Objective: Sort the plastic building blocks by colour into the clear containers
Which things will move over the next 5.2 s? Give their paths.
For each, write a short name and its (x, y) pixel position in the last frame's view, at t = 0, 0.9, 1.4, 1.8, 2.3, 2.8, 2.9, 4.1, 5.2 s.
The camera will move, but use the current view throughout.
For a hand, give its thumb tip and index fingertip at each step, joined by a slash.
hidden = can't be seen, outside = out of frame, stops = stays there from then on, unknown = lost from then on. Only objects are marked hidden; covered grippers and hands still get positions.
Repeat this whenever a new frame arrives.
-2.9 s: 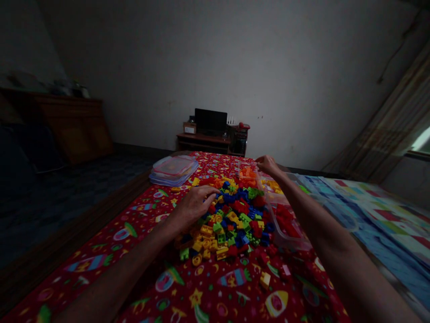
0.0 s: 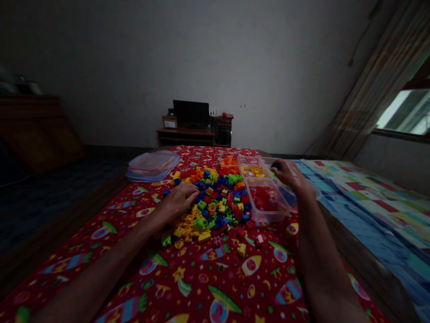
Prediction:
blue building block: hidden (202, 187) (202, 187) (203, 189) (212, 188) hidden hidden hidden hidden
left hand: (198, 193)/(200, 196) (199, 193)/(200, 192) (198, 191)/(200, 188) (200, 195)/(203, 189) (207, 192)/(208, 188) (229, 223)/(235, 211) (247, 266)/(259, 252) (198, 194)/(200, 188) (199, 196)/(198, 195)
right hand: (272, 170)/(269, 169) (226, 188)/(222, 184) (222, 201)/(219, 199) (221, 189)/(217, 188) (219, 192)/(215, 190) (291, 173)/(290, 170) (281, 164)/(279, 163) (232, 194)/(224, 185) (231, 191)/(227, 193)

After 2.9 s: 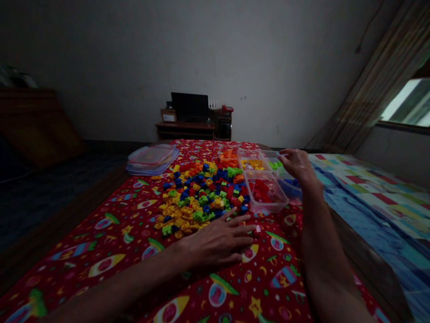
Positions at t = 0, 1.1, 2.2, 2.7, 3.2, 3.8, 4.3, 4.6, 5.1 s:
red building block: hidden hidden hidden hidden hidden (216, 176) (257, 180) hidden hidden
left hand: (244, 254)/(256, 241) (196, 187)/(199, 181) (198, 188)/(197, 188) (196, 183)/(201, 172) (205, 174)/(204, 167) (211, 174)/(210, 173) (209, 174)/(210, 174) (214, 173)/(214, 171) (210, 172)/(213, 171)
right hand: (280, 157)/(278, 156) (231, 187)/(223, 178) (229, 183)/(226, 186) (224, 187)/(220, 186) (221, 180)/(219, 180) (216, 181)/(214, 177) (257, 173)/(255, 171) (228, 172)/(228, 174) (233, 174)/(233, 178)

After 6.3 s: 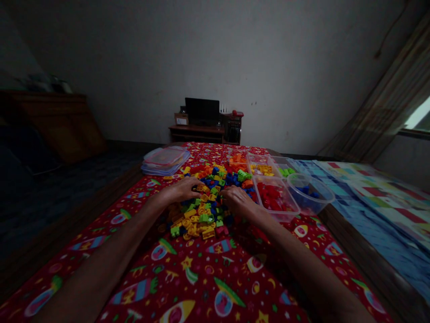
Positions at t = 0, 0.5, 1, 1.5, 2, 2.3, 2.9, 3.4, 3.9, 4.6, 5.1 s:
yellow building blocks: hidden hidden (218, 193) (214, 191) (222, 190) (226, 188) hidden hidden hidden hidden hidden
yellow building block: hidden hidden hidden hidden hidden hidden hidden hidden (198, 216) (258, 158) hidden
left hand: (201, 195)/(204, 186) (200, 197)/(204, 191) (211, 193)/(213, 192) (208, 195)/(211, 192) (211, 205)/(212, 204) (213, 196)/(212, 199) (207, 182)/(204, 189) (195, 181)/(199, 181) stops
right hand: (227, 201)/(220, 197) (226, 195)/(218, 191) (223, 200)/(220, 195) (225, 202)/(214, 200) (228, 197)/(220, 193) (233, 191)/(222, 179) (241, 174)/(236, 175) (187, 231)/(186, 228) (202, 216)/(200, 218) (259, 161)/(262, 167) (225, 201)/(227, 203)

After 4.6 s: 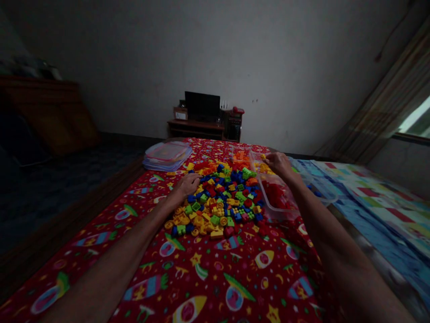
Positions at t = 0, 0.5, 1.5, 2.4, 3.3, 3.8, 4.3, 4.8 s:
yellow building blocks: hidden hidden hidden hidden (229, 188) (228, 189) (270, 158) hidden
left hand: (198, 180)/(203, 181) (200, 180)/(203, 181) (198, 180)/(203, 181) (200, 179)/(204, 180) (225, 187)/(222, 189) (228, 189)/(224, 190) (209, 196)/(215, 197) (209, 200)/(213, 203)
right hand: (265, 160)/(267, 166) (232, 199)/(233, 200) (231, 201)/(231, 196) (233, 198)/(235, 203) (229, 195)/(227, 186) (228, 192)/(226, 195) (266, 157)/(266, 157) (239, 187)/(237, 189)

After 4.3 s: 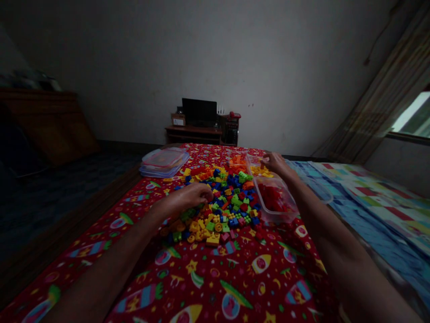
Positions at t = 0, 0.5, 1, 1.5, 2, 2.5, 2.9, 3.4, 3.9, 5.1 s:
yellow building block: hidden hidden hidden (214, 193) (220, 191) (260, 158) hidden hidden hidden hidden
left hand: (206, 201)/(211, 202) (205, 205)/(209, 208) (206, 205)/(207, 210) (211, 188)/(210, 189) (218, 189)/(217, 191) (215, 192)/(216, 194) (217, 218)/(219, 217) (208, 217)/(205, 220) (219, 197)/(221, 196) (232, 229)/(238, 214)
right hand: (261, 160)/(261, 160) (235, 191)/(234, 192) (231, 194)/(230, 194) (226, 197)/(222, 195) (217, 194)/(219, 201) (259, 159)/(259, 158) (248, 176)/(245, 177) (232, 215)/(232, 215) (231, 198)/(229, 197) unknown

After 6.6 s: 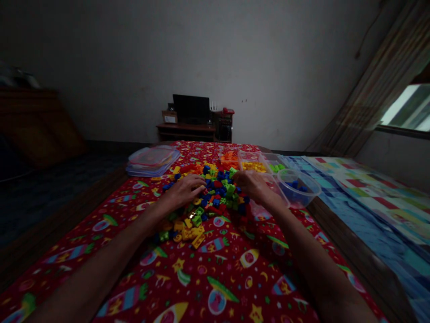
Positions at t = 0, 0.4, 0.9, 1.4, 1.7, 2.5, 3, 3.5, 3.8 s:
green building block: hidden (231, 188) (232, 176) (277, 155) hidden hidden hidden hidden hidden
left hand: (204, 187)/(207, 188) (204, 192)/(207, 191) (205, 193)/(208, 194) (205, 194)/(208, 194) (204, 193)/(207, 195) (198, 195)/(205, 191) (194, 193)/(198, 191) (201, 192)/(201, 186) (185, 205)/(186, 205)
right hand: (240, 183)/(235, 185) (233, 193)/(228, 191) (235, 184)/(235, 186) (281, 153)/(280, 153) (264, 159)/(261, 161) (230, 189)/(226, 187) (227, 191)/(226, 190) stops

